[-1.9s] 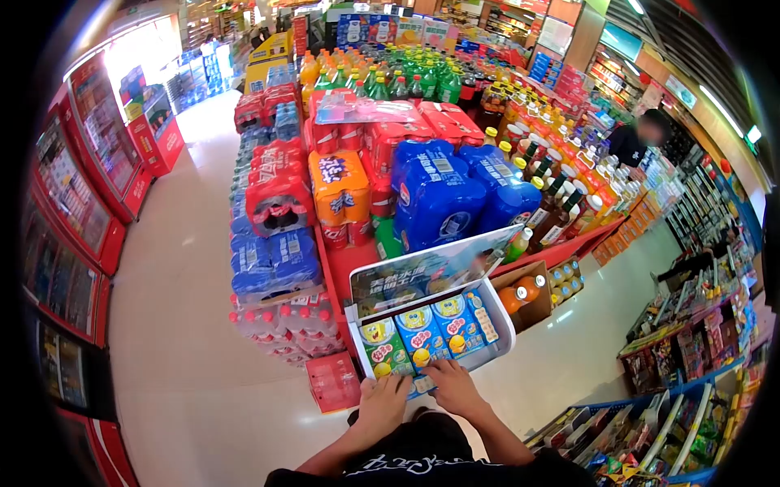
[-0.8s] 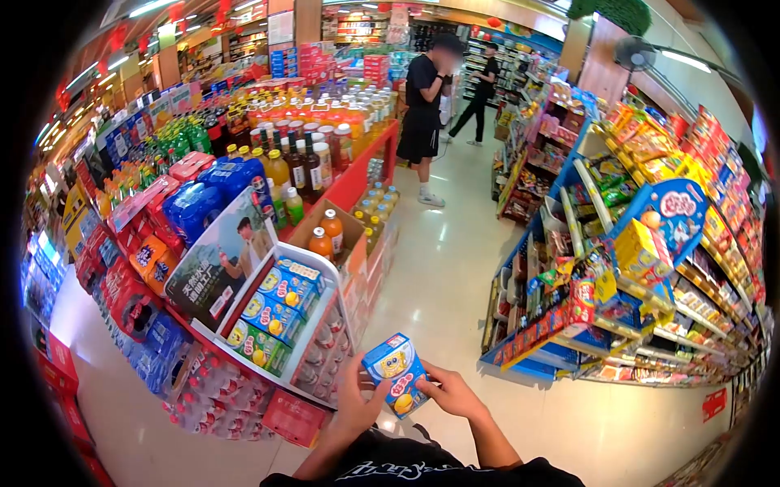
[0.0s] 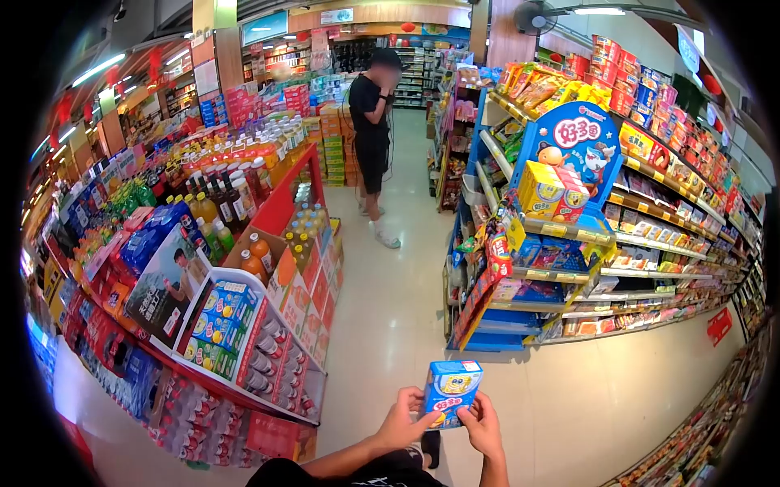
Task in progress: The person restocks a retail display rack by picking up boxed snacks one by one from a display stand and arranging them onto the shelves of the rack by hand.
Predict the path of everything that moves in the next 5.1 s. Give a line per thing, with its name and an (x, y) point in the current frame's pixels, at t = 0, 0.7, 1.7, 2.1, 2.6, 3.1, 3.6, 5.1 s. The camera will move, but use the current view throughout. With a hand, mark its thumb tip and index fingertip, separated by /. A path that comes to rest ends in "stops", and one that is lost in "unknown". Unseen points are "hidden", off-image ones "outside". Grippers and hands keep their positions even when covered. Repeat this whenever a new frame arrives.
blue SpongeBob snack box: (451, 393) (584, 311) (650, 238) (620, 198) (588, 189) stops
left hand: (437, 413)/(420, 393) (566, 330)/(556, 309) (641, 264)/(634, 237) (619, 224)/(600, 202) (604, 202)/(578, 199) (619, 231)/(603, 218) (568, 300)/(549, 294) (278, 367)/(276, 367)
right hand: (457, 410)/(467, 390) (582, 336)/(590, 320) (644, 253)/(644, 246) (621, 211)/(620, 204) (592, 205)/(593, 203) (608, 212)/(606, 201) (589, 258)/(574, 240) (278, 332)/(267, 320)

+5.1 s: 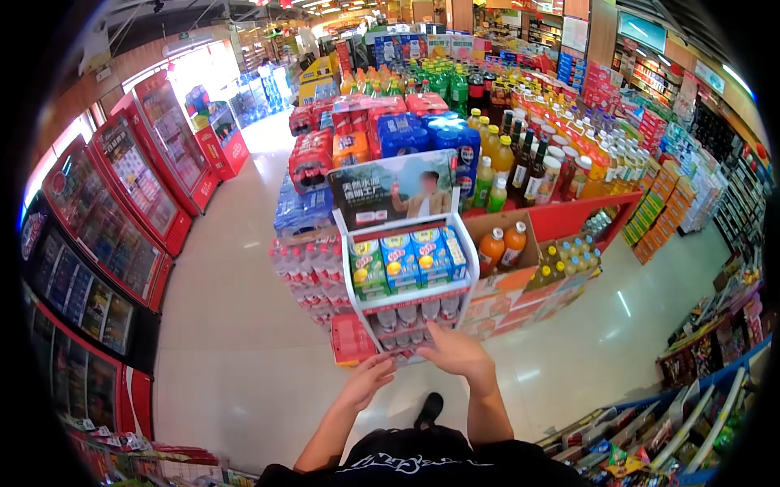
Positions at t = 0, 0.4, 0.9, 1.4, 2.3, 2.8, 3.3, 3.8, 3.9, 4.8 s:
blue SpongeBob snack box: (400, 262) (400, 262) (400, 262) (403, 271) (393, 302) (385, 385) outside hidden hidden hidden
left hand: (387, 363)/(391, 354) (397, 299)/(399, 301) (394, 283)/(398, 286) (399, 289)/(404, 296) (378, 345)/(363, 318) (348, 408)/(350, 380) outside unknown
right hand: (420, 350)/(430, 326) (419, 290)/(430, 267) (399, 270)/(411, 258) (409, 283)/(419, 267) (400, 325)/(414, 302) (375, 419)/(405, 405) outside unknown

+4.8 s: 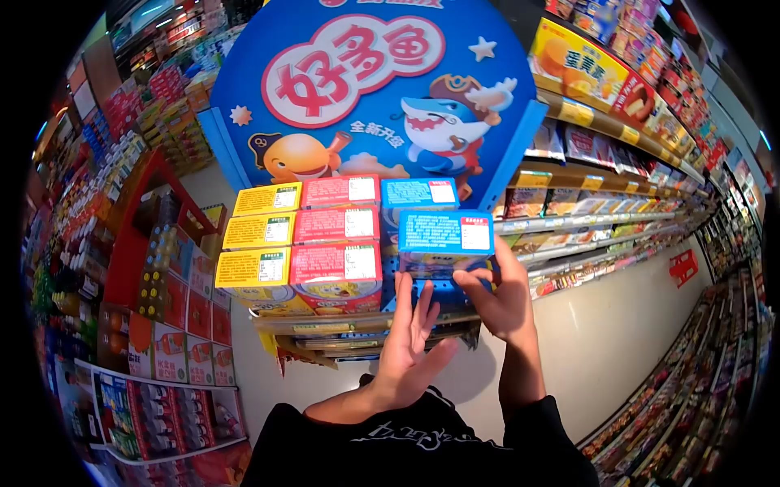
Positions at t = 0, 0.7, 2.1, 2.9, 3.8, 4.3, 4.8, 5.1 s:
blue SpongeBob snack box: (445, 243) (419, 237) (422, 231) stops
left hand: (452, 343)/(402, 274) (440, 379)/(419, 307) unknown
right hand: (458, 275)/(472, 231) (435, 267)/(446, 230) outside/(244, 473) (124, 466)/(102, 435) (97, 400)/(92, 378) (104, 398)/(97, 381) (111, 405)/(105, 388) (113, 409)/(111, 394)

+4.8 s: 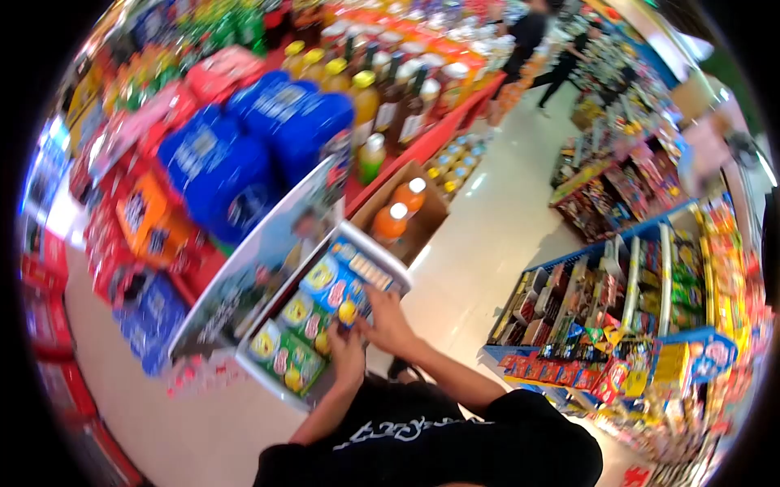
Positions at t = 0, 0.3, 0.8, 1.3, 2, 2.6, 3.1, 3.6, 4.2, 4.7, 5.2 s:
blue SpongeBob snack box: (336, 290) (344, 300) (491, 393) (572, 453) (641, 461) (675, 421) (677, 400) stops
left hand: (355, 326)/(342, 316) (349, 339)/(333, 328) (475, 424)/(466, 401) (546, 468)/(558, 451) (627, 458)/(641, 449) (663, 427)/(674, 416) (662, 415)/(672, 402) (621, 430)/(626, 419) (541, 468)/(536, 462) (495, 444)/(472, 442) (400, 403)/(357, 405)
right hand: (359, 319)/(365, 287) (372, 333)/(377, 306) (509, 420)/(520, 402) (566, 471)/(574, 469) (633, 462)/(642, 464) (667, 425)/(672, 422) (669, 409)/(672, 406) (669, 421)/(676, 421) (563, 468)/(559, 449) (512, 443)/(497, 421) (440, 405)/(413, 376)

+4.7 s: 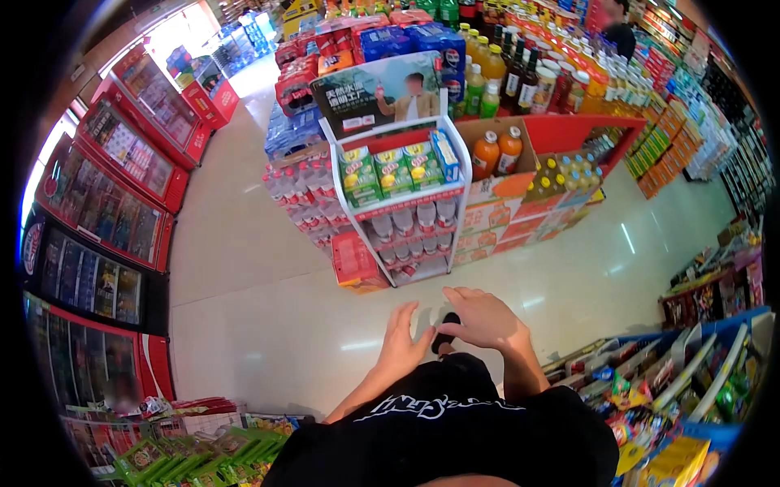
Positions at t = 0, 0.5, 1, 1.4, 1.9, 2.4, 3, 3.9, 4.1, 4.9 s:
green SpongeBob snack box: (360, 177) (360, 177) (360, 177) (363, 174) (408, 195) (477, 331) outside hidden hidden hidden
left hand: (431, 330)/(415, 302) (396, 217)/(370, 204) (376, 188)/(357, 171) (381, 195)/(373, 174) (388, 202)/(379, 193) (448, 341)/(444, 329) outside/(527, 486) unknown
right hand: (444, 329)/(450, 293) (418, 226)/(419, 196) (380, 180)/(385, 166) (372, 178)/(380, 169) (416, 206)/(427, 195) (470, 376)/(491, 368) outside unknown

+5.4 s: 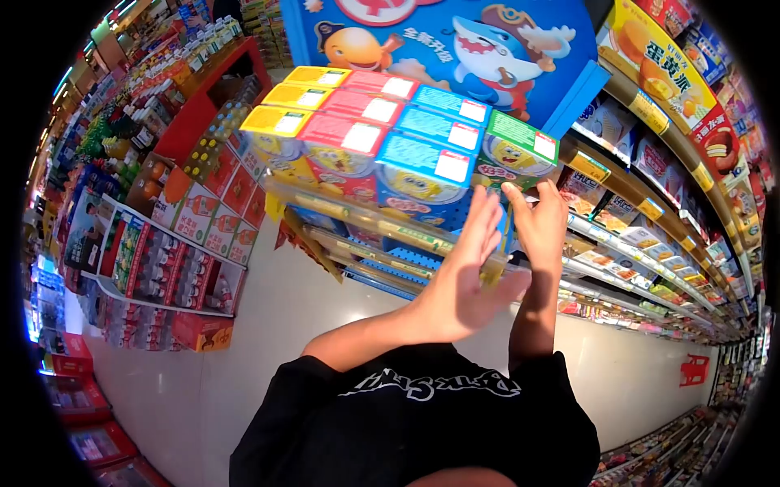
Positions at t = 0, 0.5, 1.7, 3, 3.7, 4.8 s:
green SpongeBob snack box: (517, 155) (453, 161) hidden hidden hidden (416, 225)
green SpongeBob snack box: (127, 257) (127, 257) (127, 257) (129, 258) (116, 242) (324, 388)
left hand: (524, 281)/(486, 194) (295, 356)/(282, 281) (134, 293)/(138, 293) (118, 251)/(116, 256) (101, 244)/(96, 235) (278, 381)/(272, 365)
right hand: (506, 186)/(526, 187) (521, 182)/(527, 187) (122, 280)/(116, 266) (125, 260)/(130, 247) (116, 259)/(123, 241) (305, 396)/(332, 405)

